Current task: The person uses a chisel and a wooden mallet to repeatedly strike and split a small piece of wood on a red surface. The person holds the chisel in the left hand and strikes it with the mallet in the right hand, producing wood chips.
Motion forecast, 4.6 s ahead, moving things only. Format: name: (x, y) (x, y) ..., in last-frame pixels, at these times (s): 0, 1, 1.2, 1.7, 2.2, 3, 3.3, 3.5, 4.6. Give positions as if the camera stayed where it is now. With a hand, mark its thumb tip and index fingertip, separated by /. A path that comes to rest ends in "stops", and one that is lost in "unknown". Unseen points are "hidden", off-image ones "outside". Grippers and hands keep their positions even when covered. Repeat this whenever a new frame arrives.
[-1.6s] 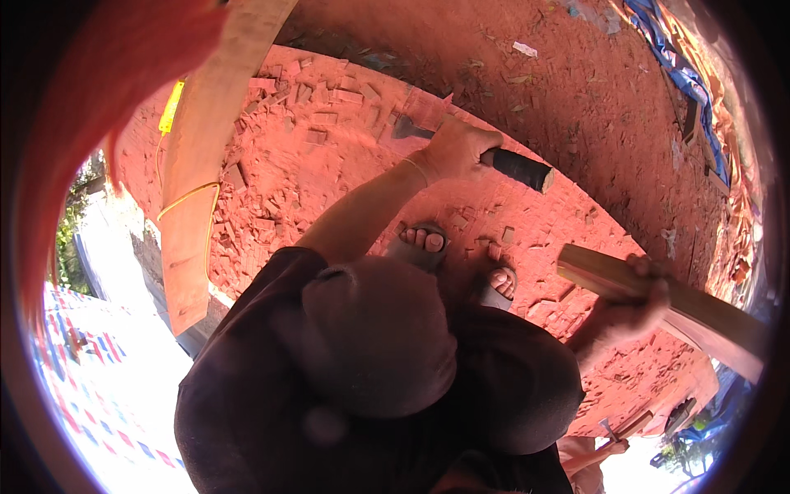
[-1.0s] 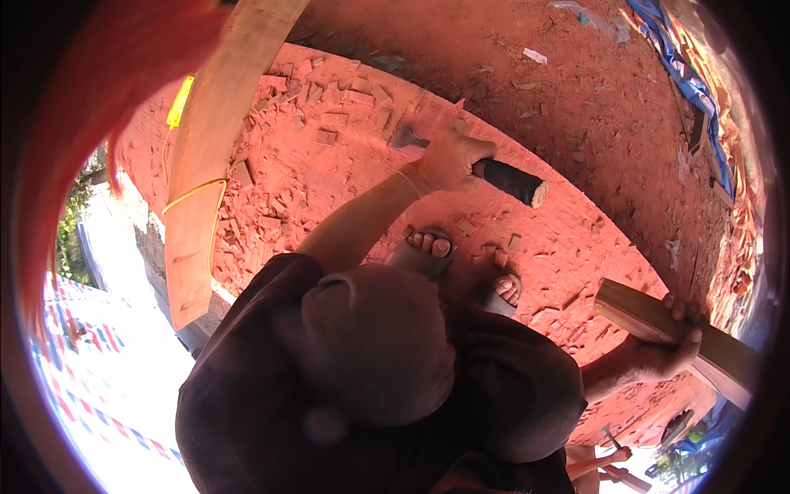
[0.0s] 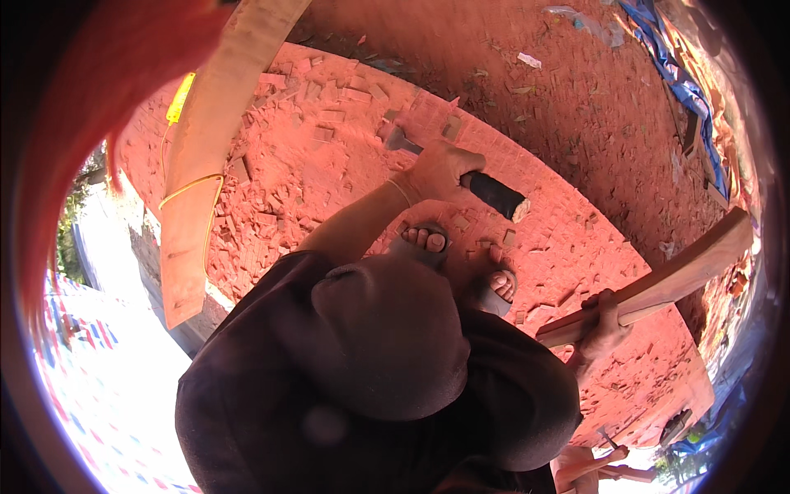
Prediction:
wide chisel with black-wrapped handle: (469, 180) (469, 167) (471, 169) (460, 159) (469, 173) (462, 154) (452, 153) (454, 155) (446, 145)
long wooden club mallet: (654, 287) (544, 193) (596, 218) (560, 201) (696, 304) (699, 288) (574, 185) (694, 285) (547, 155)
left hand: (470, 175)/(466, 169) (472, 165)/(465, 160) (470, 172)/(468, 168) (458, 156)/(456, 150) (468, 175)/(467, 167) (464, 152)/(456, 149) (458, 154)/(448, 150) (456, 154)/(449, 150) (447, 141)/(440, 137)
right hand: (604, 297)/(602, 298) (553, 255)/(563, 253) (545, 277)/(554, 275) (531, 258)/(546, 257) (656, 292)/(648, 289) (692, 269)/(695, 248) (533, 260)/(544, 259) (666, 259)/(668, 247) (514, 223)/(528, 221)

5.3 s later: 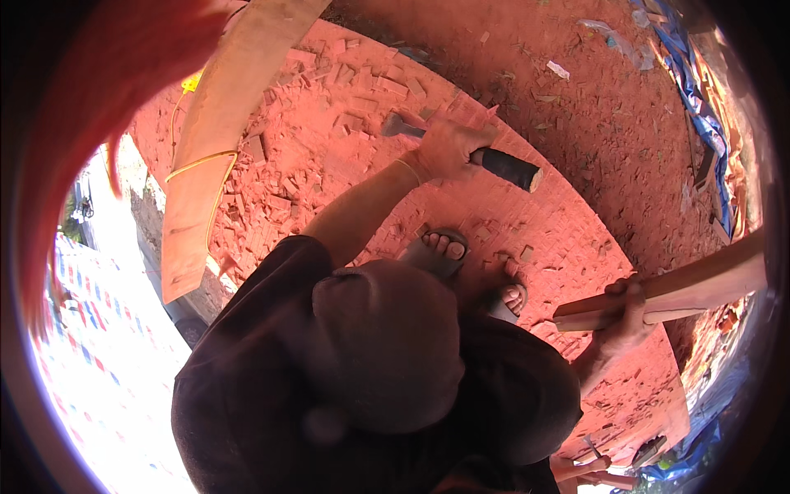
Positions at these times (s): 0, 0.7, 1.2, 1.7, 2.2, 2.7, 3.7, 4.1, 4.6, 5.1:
wide chisel with black-wrapped handle: (478, 157) (481, 156) (479, 176) (532, 158) (545, 164) (545, 154) (551, 142) (543, 132) (544, 135) (531, 152)
long wooden club mallet: (673, 294) (676, 280) (672, 267) (656, 302) (692, 344) (708, 354) (694, 298) (697, 307) (662, 263) (609, 238)
left hand: (479, 155)/(476, 149) (481, 152)/(481, 147) (483, 179)/(483, 170) (530, 165)/(528, 156) (545, 169)/(547, 162) (544, 156)/(542, 149) (553, 143)/(551, 135) (546, 136)/(544, 130) (548, 139)/(544, 132) (529, 157)/(529, 149)
right hand: (630, 287)/(631, 282) (655, 236)/(646, 231) (622, 261)/(623, 262) (621, 295)/(611, 296) (680, 334)/(678, 319) (730, 346)/(724, 322) (680, 273)/(674, 264) (681, 288)/(677, 283) (616, 282)/(617, 283) (563, 271)/(566, 275)

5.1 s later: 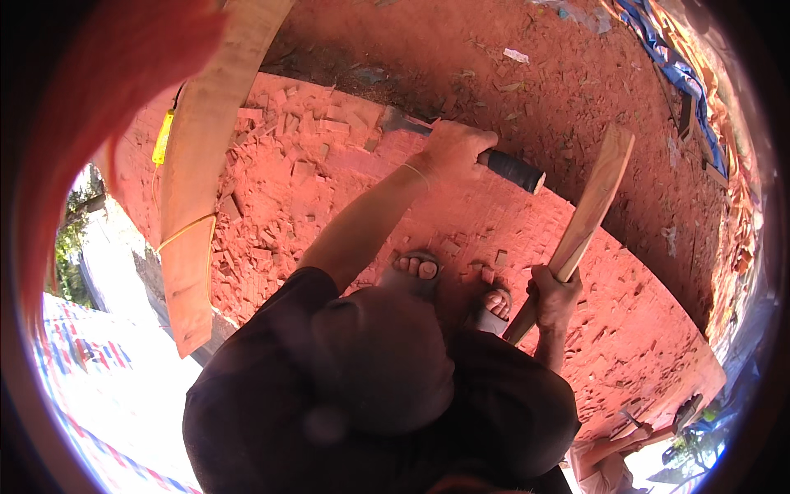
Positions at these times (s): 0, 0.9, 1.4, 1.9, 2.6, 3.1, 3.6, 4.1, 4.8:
wide chisel with black-wrapped handle: (483, 157) (474, 169) (471, 165) (463, 157) (466, 157) (474, 186) (478, 154) (478, 149) (468, 152)
long wooden club mallet: (583, 225) (584, 223) (716, 319) (703, 325) (649, 274) (635, 274) (631, 245) (635, 259) (552, 191)
left hand: (482, 161)/(480, 154) (472, 174)/(473, 164) (474, 168)/(470, 160) (471, 160)/(461, 156) (469, 159)/(461, 153) (473, 183)/(473, 177) (480, 154)/(473, 146) (478, 148)/(477, 142) (474, 145)/(468, 138)
right hand: (540, 269)/(545, 272) (546, 273)/(554, 271) (745, 326)/(741, 286) (702, 302)/(700, 290) (602, 243)/(603, 240) (576, 296)/(574, 299) (573, 226)/(577, 227) (587, 278)/(583, 285) (521, 248)/(532, 247)

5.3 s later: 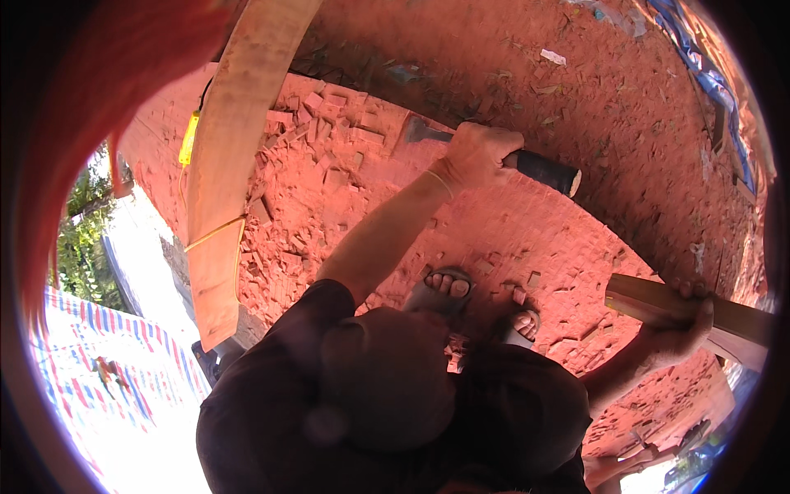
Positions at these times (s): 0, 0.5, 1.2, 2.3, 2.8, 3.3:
wide chisel with black-wrapped handle: (510, 159) (506, 153) (495, 168) (490, 192) (511, 147) (503, 155)
long wooden club mallet: (704, 319) (681, 287) (715, 337) (632, 269) (689, 336) (645, 228)
left hand: (514, 159)/(510, 152) (507, 152)/(501, 147) (500, 169)/(494, 162) (494, 183)/(495, 182) (514, 150)/(508, 143) (502, 153)/(498, 149)
right hand: (701, 294)/(699, 282) (657, 273)/(654, 265) (712, 324)/(713, 304) (572, 305)/(577, 304) (663, 320)/(655, 314) (587, 269)/(592, 270)

